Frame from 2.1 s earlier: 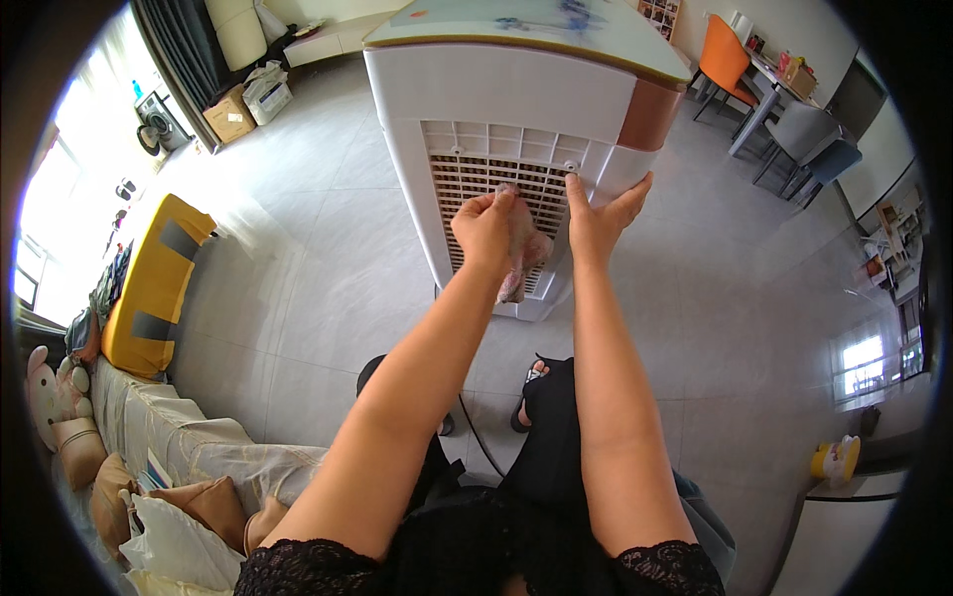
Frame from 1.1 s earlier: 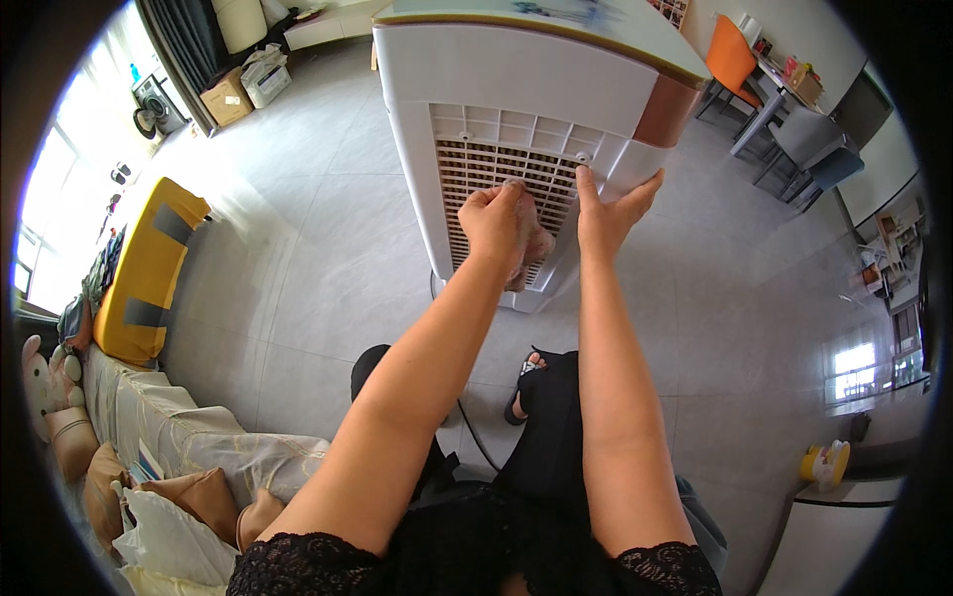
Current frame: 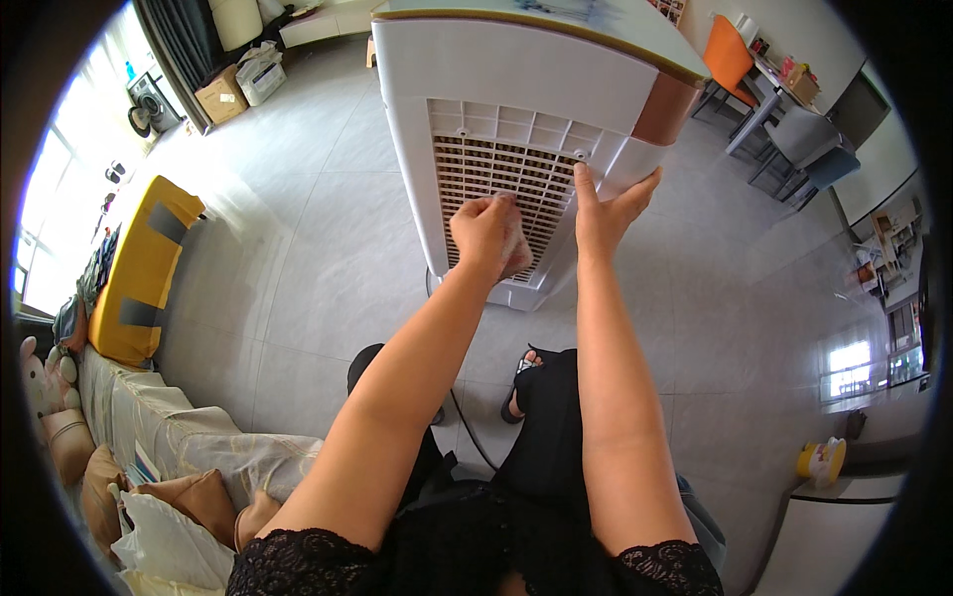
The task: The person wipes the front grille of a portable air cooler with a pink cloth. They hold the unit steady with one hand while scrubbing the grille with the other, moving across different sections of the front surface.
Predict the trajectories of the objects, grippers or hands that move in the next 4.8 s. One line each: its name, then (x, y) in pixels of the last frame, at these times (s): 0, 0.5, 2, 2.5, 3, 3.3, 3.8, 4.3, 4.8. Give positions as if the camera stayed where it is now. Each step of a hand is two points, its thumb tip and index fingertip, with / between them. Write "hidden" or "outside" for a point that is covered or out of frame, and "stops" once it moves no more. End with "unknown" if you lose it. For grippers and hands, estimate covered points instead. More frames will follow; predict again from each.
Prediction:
pink cloth: (514, 243) (507, 253) (514, 255) (496, 256) (499, 267) (520, 265) (501, 258) (510, 267) (505, 270)
left hand: (501, 196)/(499, 204) (499, 201)/(496, 206) (501, 211)/(499, 215) (490, 208)/(487, 217) (472, 219)/(474, 227) (500, 216)/(500, 222) (491, 221)/(492, 228) (493, 230)/(493, 236) (486, 221)/(486, 228)

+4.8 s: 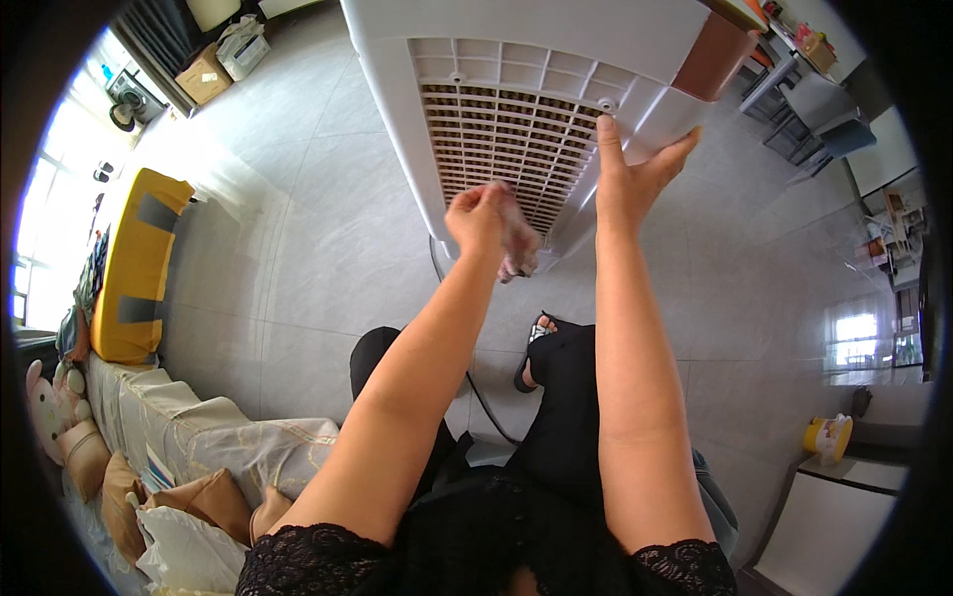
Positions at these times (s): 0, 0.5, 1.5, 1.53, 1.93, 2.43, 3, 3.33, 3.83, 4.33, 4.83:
pink cloth: (517, 238) (515, 222) (494, 241) (492, 239) (498, 247) (483, 239) (466, 244) (467, 245) (479, 250) (467, 248) (478, 248)
left hand: (493, 184)/(493, 191) (501, 191)/(501, 197) (482, 201)/(482, 207) (477, 203)/(478, 207) (492, 219)/(496, 214) (455, 180)/(402, 160) (450, 182)/(402, 164) (451, 183)/(401, 166) stops
right hand: (598, 117)/(694, 131) (598, 119)/(694, 127) (606, 169)/(670, 170) (604, 184)/(662, 184) (505, 212)/(510, 214) (503, 212)/(505, 201) (486, 209)/(489, 206) (491, 206)/(494, 204) (520, 213)/(521, 211) (491, 209)/(495, 212) (510, 215)/(511, 216)

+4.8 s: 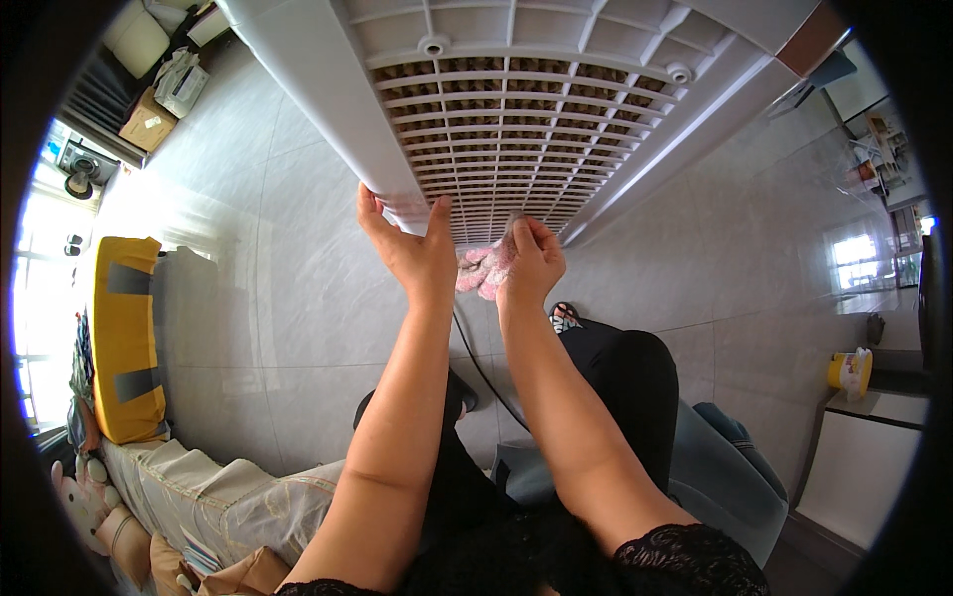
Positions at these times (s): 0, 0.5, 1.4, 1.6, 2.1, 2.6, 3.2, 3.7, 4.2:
pink cloth: (485, 267) (471, 274) (482, 273) (485, 270) (487, 268) (510, 248) (556, 215) (567, 207) (554, 204)
left hand: (445, 199)/(372, 183) (447, 198)/(372, 179) (435, 201)/(375, 180) (432, 200)/(374, 181) (435, 201)/(375, 181) (431, 204)/(372, 182) (459, 198)/(377, 184) (511, 225)/(498, 172) (509, 226)/(500, 174)
right hand: (517, 218)/(519, 220) (482, 225)/(482, 225) (514, 223)/(516, 224) (510, 225)/(511, 229) (528, 220)/(531, 224) (551, 197)/(556, 196) (601, 99)/(618, 93) (615, 104)/(630, 94) (595, 95)/(607, 87)

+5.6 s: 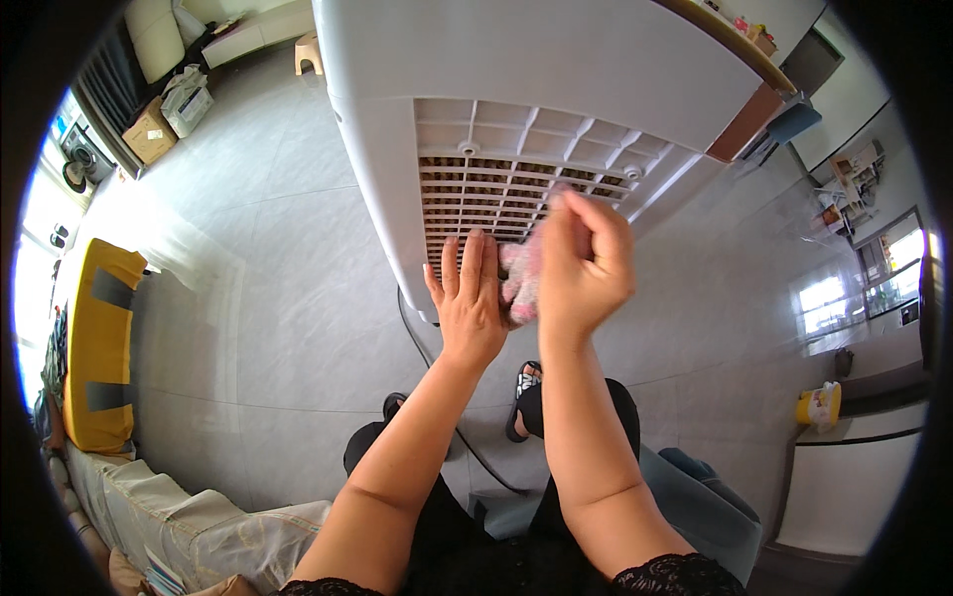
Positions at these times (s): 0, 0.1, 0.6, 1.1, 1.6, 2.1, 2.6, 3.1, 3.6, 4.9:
pink cloth: (524, 271) (538, 273) (526, 274) (538, 280) (533, 279) (513, 280) (528, 289) (519, 285) (538, 290) (521, 293)
right hand: (556, 200)/(569, 193) (577, 204)/(589, 196) (555, 206)/(562, 199) (576, 214)/(585, 207) (564, 217)/(574, 210) (526, 224)/(533, 216) (559, 228)/(567, 220) (533, 235)/(538, 220) (572, 248)/(575, 233) (547, 247)/(551, 237)

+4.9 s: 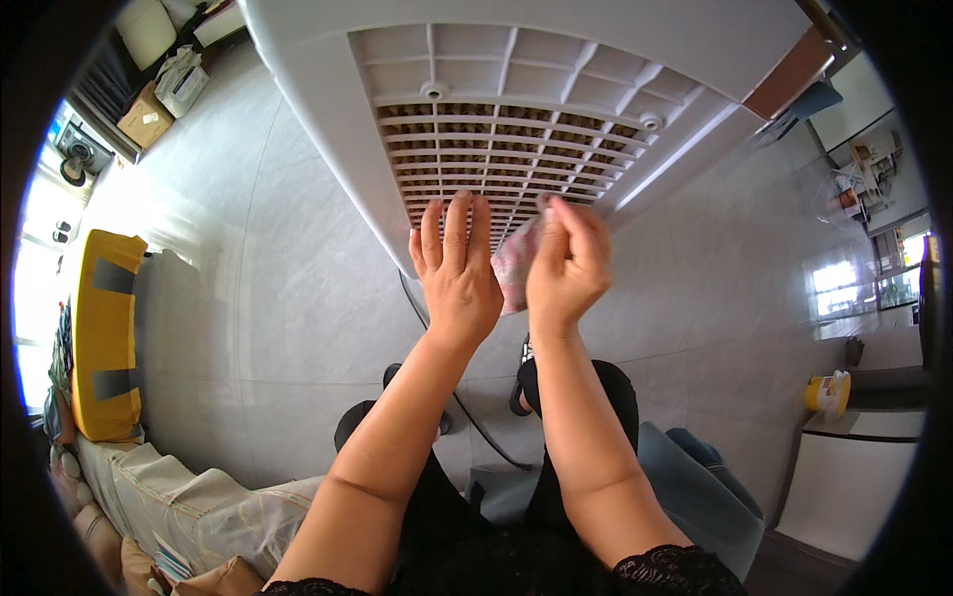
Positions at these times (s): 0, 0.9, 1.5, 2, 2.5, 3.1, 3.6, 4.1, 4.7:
pink cloth: (517, 264) (515, 284) (533, 264) (523, 246) (511, 255) (511, 267) stops
left hand: (478, 251)/(474, 202) (480, 247)/(475, 203) (516, 254)/(508, 249) (488, 227)/(474, 215) (457, 213)/(448, 215) (453, 217)/(439, 219) stops
right hand: (548, 211)/(552, 199) (537, 233)/(537, 223) (559, 228)/(559, 222) (547, 216)/(552, 200) (523, 204)/(528, 197) (525, 222)/(528, 216) (529, 216)/(534, 210) (545, 228)/(549, 227) (514, 220)/(520, 222)

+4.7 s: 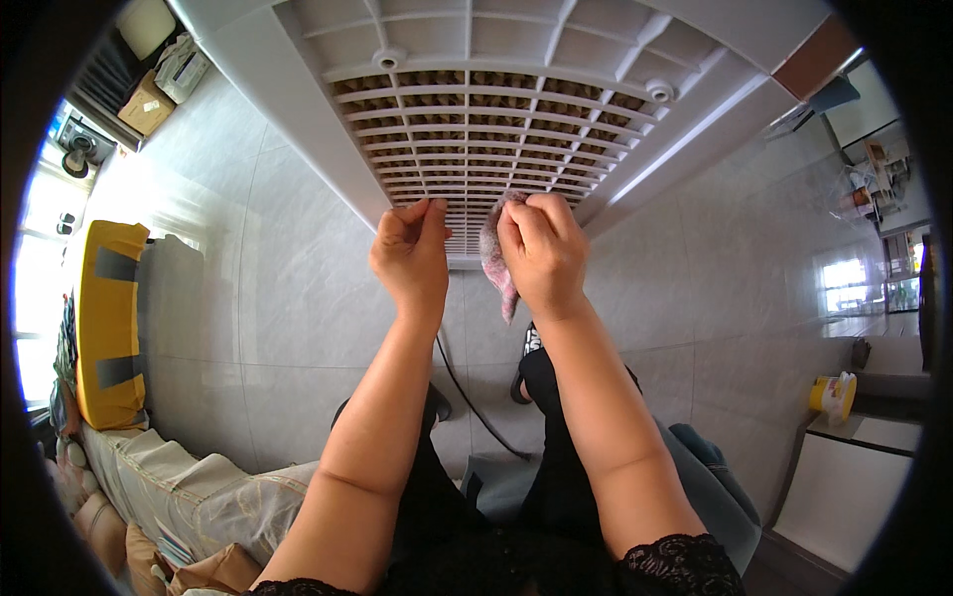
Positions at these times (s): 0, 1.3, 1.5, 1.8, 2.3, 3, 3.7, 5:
pink cloth: (497, 256) (500, 262) (500, 267) (501, 270) (469, 263) (501, 258) (488, 283) (518, 302)
left hand: (436, 204)/(431, 209) (436, 207)/(430, 211) (439, 204)/(433, 209) (436, 206)/(432, 210) (438, 205)/(433, 207) (441, 224)/(440, 227) (462, 219)/(462, 226) (497, 223)/(491, 226)
right hand: (507, 207)/(513, 211) (530, 223)/(532, 219) (515, 217)/(518, 217) (524, 224)/(524, 219) (488, 224)/(488, 204) (509, 221)/(508, 209) (502, 225)/(507, 227) (528, 249)/(536, 245)

